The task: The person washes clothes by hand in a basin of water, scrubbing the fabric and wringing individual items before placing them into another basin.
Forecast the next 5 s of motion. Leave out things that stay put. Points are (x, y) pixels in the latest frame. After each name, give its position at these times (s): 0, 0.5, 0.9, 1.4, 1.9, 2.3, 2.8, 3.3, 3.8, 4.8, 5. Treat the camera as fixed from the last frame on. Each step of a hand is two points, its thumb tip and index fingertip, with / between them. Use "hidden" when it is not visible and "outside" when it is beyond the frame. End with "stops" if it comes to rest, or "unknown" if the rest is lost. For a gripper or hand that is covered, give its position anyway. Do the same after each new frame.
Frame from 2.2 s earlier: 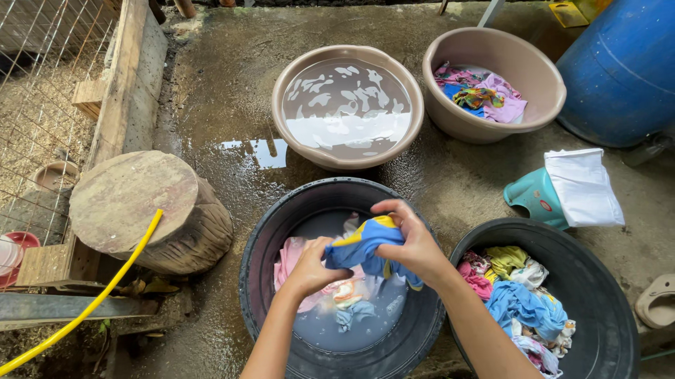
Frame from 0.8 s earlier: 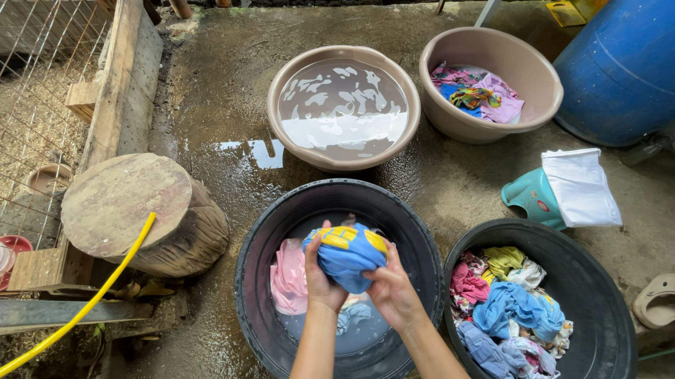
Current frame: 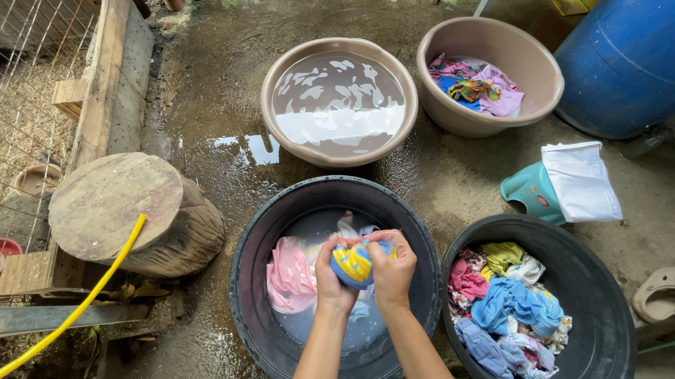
blue and yellow garment: (356, 263) (375, 273) (382, 278) (385, 266) (371, 269) (360, 273) (514, 269) (537, 280) stops
small gray-blue cloth: (360, 311) (360, 311) (360, 311) (360, 311) (360, 311) (360, 311) (360, 311) (360, 311) (360, 311) (336, 304) (332, 292)
left hand: (332, 238)/(342, 247) (401, 279)/(393, 279) (385, 298)/(378, 286) (379, 271)/(374, 265) (380, 267)/(376, 262) (391, 236)/(368, 249) (428, 259)/(419, 249) (376, 264)/(369, 251) (316, 288)/(310, 274) (325, 297)/(319, 291) (327, 277)/(340, 280)
right hand: (371, 243)/(369, 241) (344, 329)/(340, 317) (327, 312)/(324, 295) (332, 297)/(328, 289) (333, 295)/(325, 283) (376, 300)/(355, 288) (512, 280)/(527, 262) (476, 324)/(481, 303) (376, 302)/(375, 292) (346, 315)/(344, 298) (347, 299)/(342, 286)

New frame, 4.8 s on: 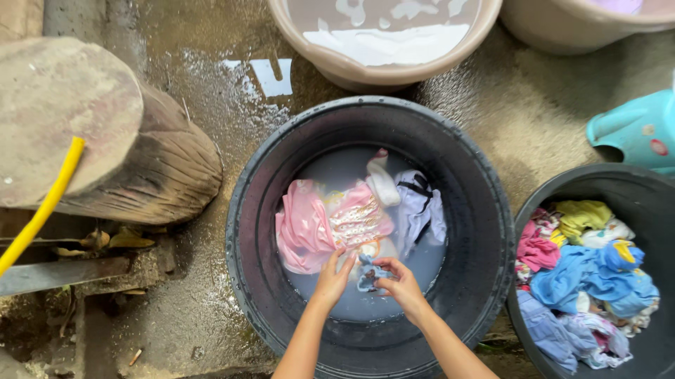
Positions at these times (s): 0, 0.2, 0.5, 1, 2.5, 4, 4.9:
small gray-blue cloth: (371, 276) (376, 268) (392, 232) (439, 212) (451, 226) (547, 262) hidden
left hand: (351, 259)/(342, 250) (361, 241)/(376, 244) (402, 233)/(375, 205) (452, 242)/(421, 190) (382, 257)/(369, 235) (458, 234)/(448, 210) (399, 239)/(393, 218)
right hand: (378, 285)/(376, 264) (388, 273)/(381, 255) (419, 234)/(409, 218) (427, 205)/(409, 181) (462, 179)/(432, 215) (570, 247)/(557, 246) (505, 245)/(499, 238)

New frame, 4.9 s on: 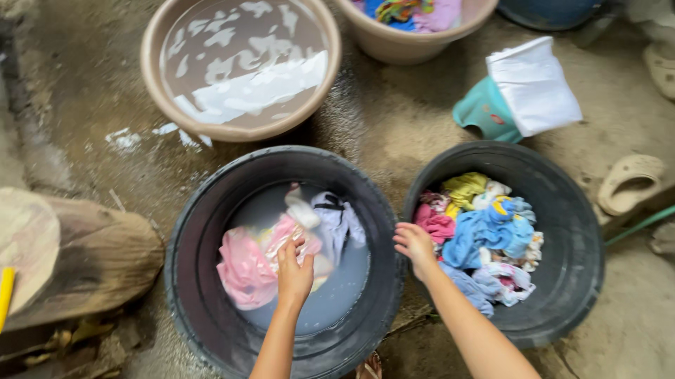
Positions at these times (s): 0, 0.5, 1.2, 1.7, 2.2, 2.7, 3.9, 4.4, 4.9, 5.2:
cream cloth with orange trim: (320, 270) (295, 280) (252, 311) (232, 309) (266, 302) (278, 293) (279, 272) (315, 300) (296, 255) (305, 250)
left hand: (309, 256)/(302, 241) (268, 295)/(265, 279) (316, 316)/(281, 274) (282, 292)/(270, 247) (301, 258)/(285, 236) (306, 262)/(303, 243) (251, 241)/(262, 257) (299, 223)/(295, 253) (260, 233)/(273, 249) (265, 233)/(281, 246)
right hand: (404, 231)/(399, 226) (323, 303)/(310, 282) (287, 299)/(293, 294) (346, 235)/(339, 233) (335, 233)/(277, 255) (289, 288)/(282, 282) (279, 278)/(275, 260) (299, 307)/(292, 293) (295, 258)/(301, 257) (300, 258)/(308, 253)

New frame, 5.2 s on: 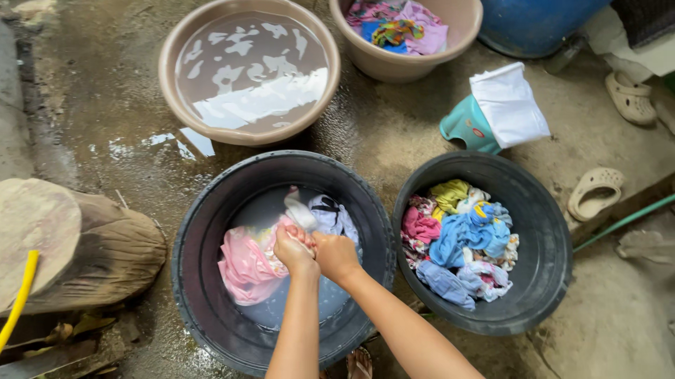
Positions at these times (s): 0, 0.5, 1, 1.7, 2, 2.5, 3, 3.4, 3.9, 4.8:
cream cloth with orange trim: (313, 244) (478, 248) (504, 267) stops
white cloth with pink trim: (298, 211) (298, 211) (298, 211) (302, 210) (307, 211) (321, 255) (287, 249) (292, 254) (294, 264) (294, 244)
left hand: (279, 225)/(293, 236) (344, 233)/(342, 227) (325, 248)/(326, 243) (276, 268)/(279, 262) (274, 272)/(278, 267) (288, 270)/(291, 264) (249, 242)/(287, 226) (292, 234)/(285, 217) (302, 240)/(303, 228) (281, 209)/(286, 226)
right hand: (310, 248)/(317, 244) (458, 253)/(476, 255) (417, 258)/(434, 244) (318, 242)/(307, 224) (323, 239)/(313, 220) (325, 250)/(325, 246) (296, 240)/(293, 234) (316, 236)/(308, 226) (300, 262)/(276, 273) (284, 255)/(287, 252)

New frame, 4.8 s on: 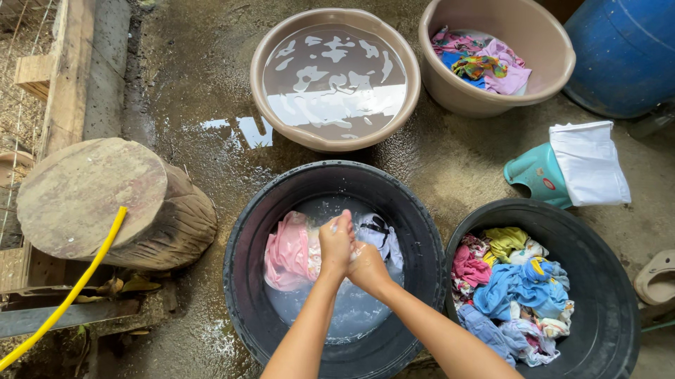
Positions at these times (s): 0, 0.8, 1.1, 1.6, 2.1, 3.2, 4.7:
white cloth with pink trim: (351, 248) (363, 268) (359, 278) (345, 256) (368, 230) (522, 304) (522, 304)
pale lavender garment with black trim: (379, 237) (379, 237) (379, 237) (379, 237) (379, 237) (379, 237) (370, 260)
left hand: (347, 211)/(348, 229) (364, 208)/(353, 227) (372, 220)/(364, 237) (321, 228)/(330, 238) (370, 205)/(368, 207) (342, 238)/(339, 232) (372, 292)/(341, 239)
right hand: (338, 257)/(341, 255) (352, 263)/(341, 245) (344, 280)/(355, 277) (350, 259)/(353, 252) (362, 247)/(381, 239) (373, 270)/(375, 261) (381, 253)/(381, 245)

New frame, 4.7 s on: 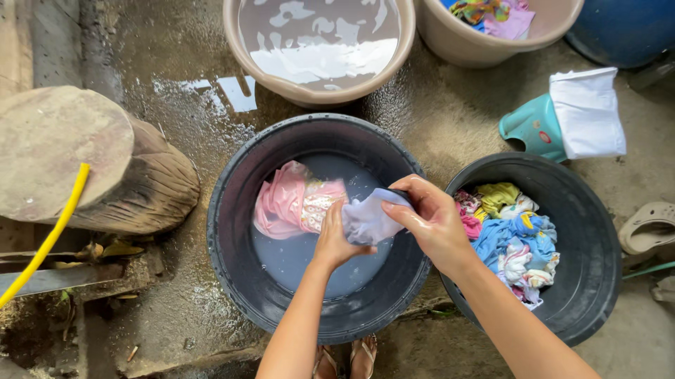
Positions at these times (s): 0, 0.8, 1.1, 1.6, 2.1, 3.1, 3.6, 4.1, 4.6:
pale lavender garment with black trim: (371, 218) (381, 199) (371, 196) (348, 206) (343, 205) (349, 241) (369, 241) (369, 226) (362, 215)
left hand: (371, 253)/(338, 200) (353, 217)/(340, 174) (397, 228)/(380, 172) (313, 199)/(327, 187) (325, 182)/(337, 170) (349, 200)/(369, 206) (397, 255)/(384, 257) (379, 228)/(367, 225) (378, 219)/(367, 220)
right hand: (386, 206)/(386, 198) (443, 192)/(445, 189) (357, 243)/(386, 191) (383, 208)/(362, 192) (374, 254)/(377, 198) (343, 237)/(350, 221) (321, 309)/(316, 289) (320, 263)/(314, 253) (317, 256)/(310, 247)

